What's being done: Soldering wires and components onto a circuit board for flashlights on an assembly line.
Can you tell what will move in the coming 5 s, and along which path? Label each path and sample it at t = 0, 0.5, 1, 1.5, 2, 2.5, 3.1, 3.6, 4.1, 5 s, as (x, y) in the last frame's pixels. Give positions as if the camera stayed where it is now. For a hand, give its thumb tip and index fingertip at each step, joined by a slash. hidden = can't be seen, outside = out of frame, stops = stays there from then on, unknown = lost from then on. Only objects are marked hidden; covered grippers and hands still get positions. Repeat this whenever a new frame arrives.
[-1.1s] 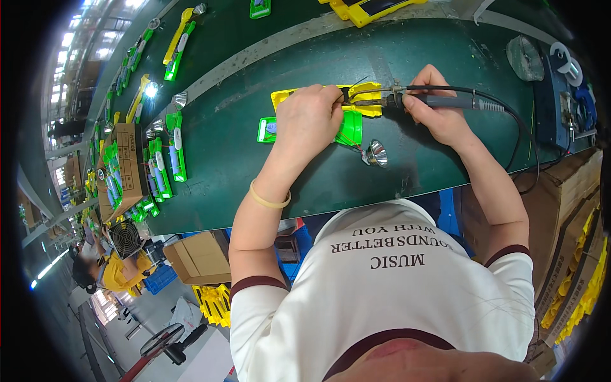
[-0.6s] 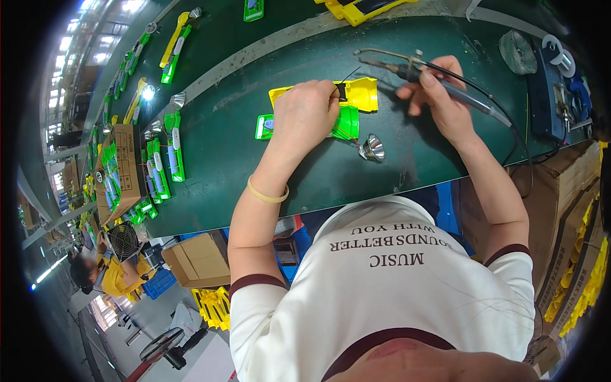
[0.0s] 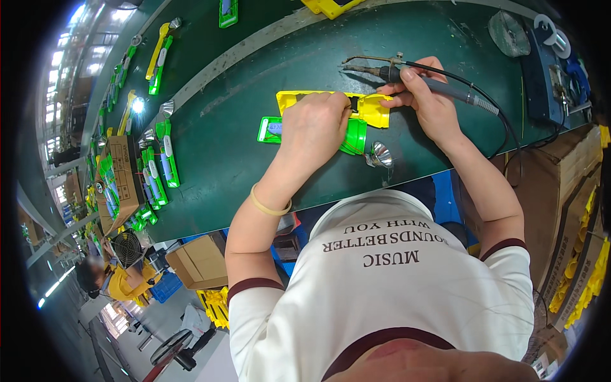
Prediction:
soldering iron: (420, 82) (424, 87) (383, 104) (375, 108) (379, 108) (400, 102) (423, 82) (421, 91) (437, 124) (434, 1)
yellow flashlight shell with solar panel: (339, 105) (339, 105) (317, 105) (317, 105) (323, 106) (327, 108) (339, 108) (342, 106) (345, 108) (348, 108)
left hand: (346, 111)/(341, 107) (318, 121)/(308, 106) (290, 111)/(290, 107) (292, 112)/(294, 107) unknown
right hand: (406, 72)/(410, 72) (409, 80)/(416, 78) (360, 106)/(374, 95) (354, 110)/(371, 100) (356, 110)/(373, 101) (381, 99)/(394, 91) (413, 72)/(412, 68) (411, 78)/(410, 72) (423, 121)/(430, 114) outside

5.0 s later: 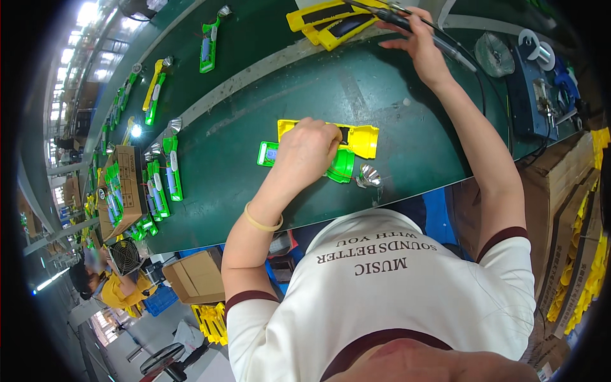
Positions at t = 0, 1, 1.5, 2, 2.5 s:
soldering iron: (416, 31) (435, 109) (431, 118) (423, 120) (386, 90)
yellow flashlight shell with solar panel: (336, 136) (325, 142) (244, 46) (230, 21) (230, 21)
green flashlight body with circuit board: (323, 162) (309, 162) (251, 60) (235, 36) (235, 36)
yellow flashlight shell with solar panel: (349, 28) (359, 98) (359, 99) (354, 97) (314, 111)
green flashlight body with circuit board: (209, 46) (209, 46) (209, 46) (193, 48) (287, 147)
left hand: (333, 141)/(334, 140) (296, 139)/(297, 126) (242, 77)/(221, 64) (199, 63)/(177, 64) (282, 161)/(270, 136)
right hand: (415, 16)/(398, 7) (451, 106)/(433, 93) (446, 121)/(431, 102) (435, 124)/(421, 104) (400, 79)/(383, 75)

